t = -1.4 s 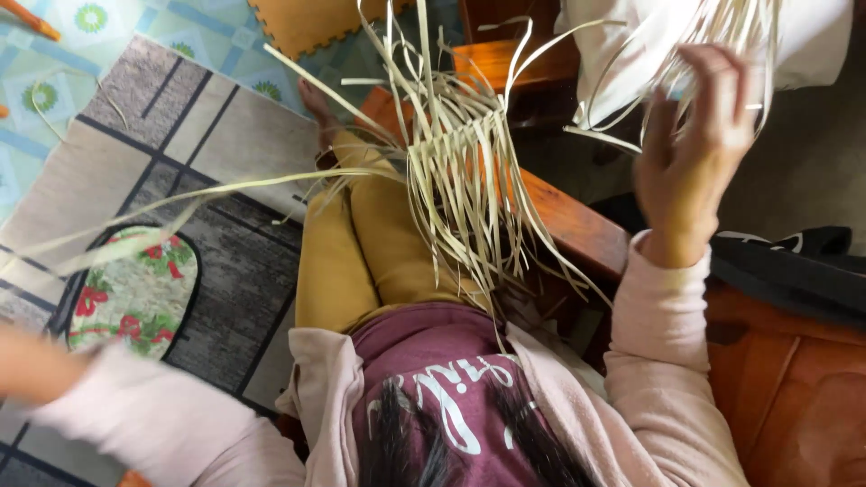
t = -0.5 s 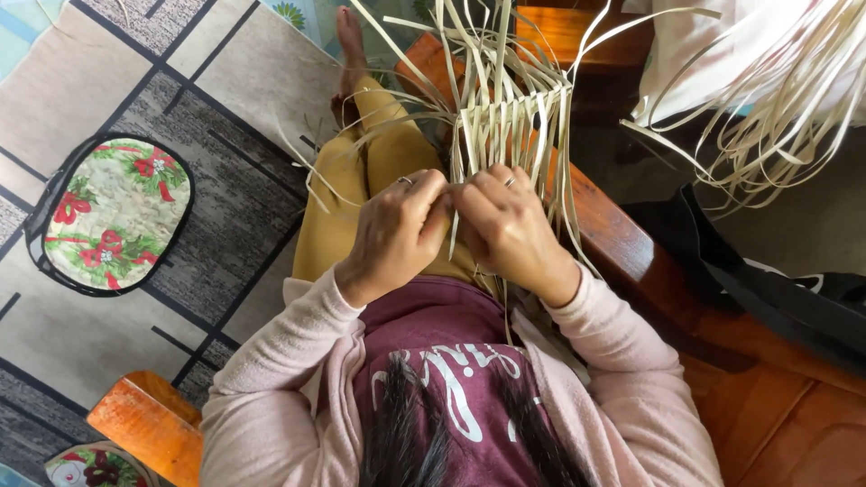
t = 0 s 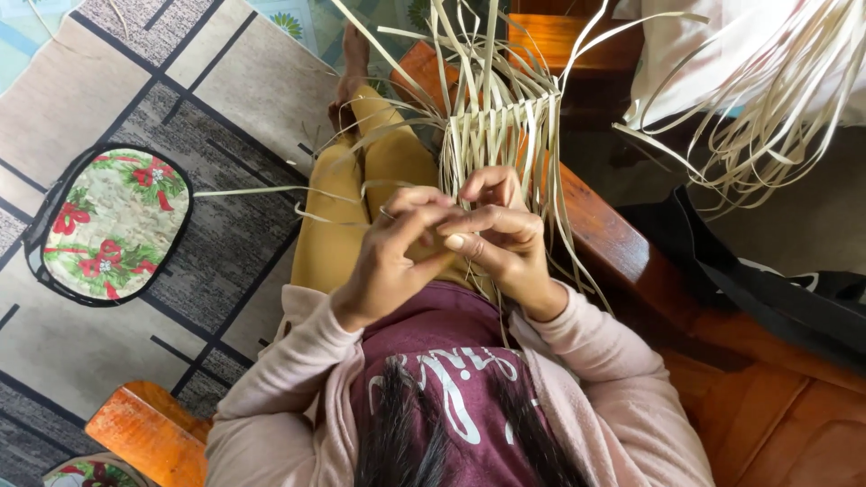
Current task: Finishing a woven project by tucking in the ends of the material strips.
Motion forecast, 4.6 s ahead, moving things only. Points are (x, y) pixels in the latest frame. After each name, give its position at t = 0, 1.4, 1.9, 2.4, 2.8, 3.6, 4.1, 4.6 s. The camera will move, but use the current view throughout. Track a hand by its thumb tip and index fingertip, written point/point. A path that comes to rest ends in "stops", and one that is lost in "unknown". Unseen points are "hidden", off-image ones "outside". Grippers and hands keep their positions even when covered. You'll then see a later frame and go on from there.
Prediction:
long pale palm strip: (406, 214) (226, 263) (279, 178) (442, 101) (440, 176) (389, 138) (398, 125) (440, 83)
right hand: (445, 235)/(440, 227) (375, 81)/(363, 70) (663, 29)/(656, 18) outside (554, 197)/(518, 220) (493, 221)/(493, 244) (507, 197)/(475, 139) (581, 168)/(575, 151)

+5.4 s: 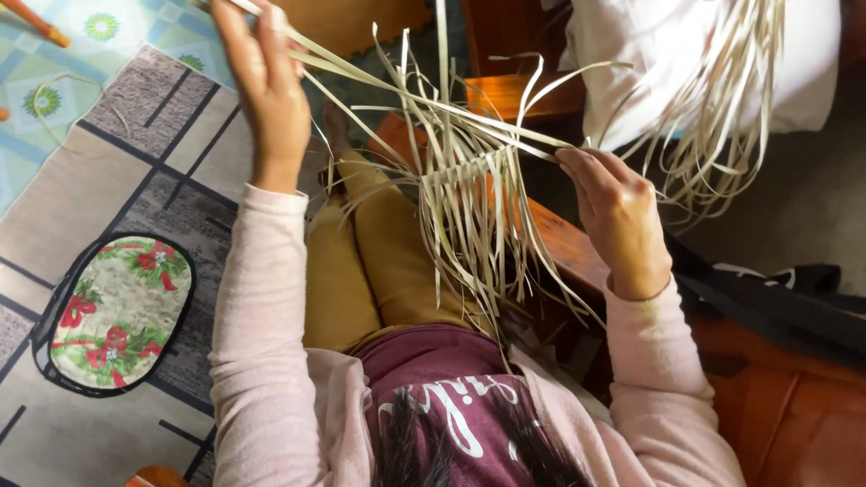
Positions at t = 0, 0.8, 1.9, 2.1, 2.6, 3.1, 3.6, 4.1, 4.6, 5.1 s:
partly woven palm-strip piece: (471, 187) (471, 187) (474, 192) (476, 194) (478, 196) (484, 199) (478, 199) (474, 187) (471, 187) (475, 193)
long pale palm strip: (413, 97) (447, 157) hidden hidden hidden hidden hidden hidden hidden hidden
left hand: (273, 16)/outside (444, 168)/(452, 134) (445, 174)/(454, 149) (454, 172)/(452, 166) (458, 178)/(457, 164) (461, 184)/(459, 178) (460, 178)/(466, 171) (469, 172)/(469, 172) (478, 175)/(466, 175) (475, 187)/(470, 179)
right hand: (566, 167)/(562, 148) (471, 165)/(462, 156) (487, 163)/(490, 162) (487, 163)/(489, 159) (491, 168)/(490, 166) (495, 172)/(491, 166) (469, 180)/(476, 183) (477, 191)/(476, 197) (483, 177)/(480, 163) (483, 171)/(477, 162)

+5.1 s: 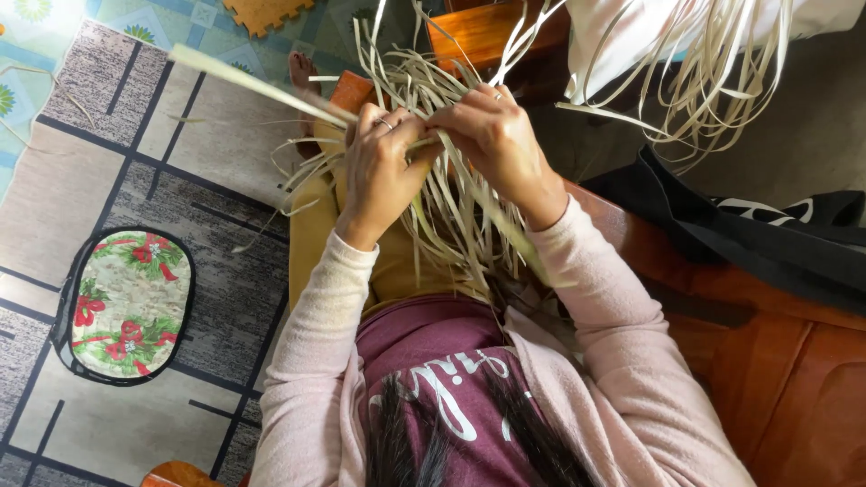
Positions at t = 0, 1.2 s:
left hand: (439, 148)/(430, 140) (415, 138)/(415, 131)
right hand: (441, 131)/(431, 121) (434, 164)/(433, 158)

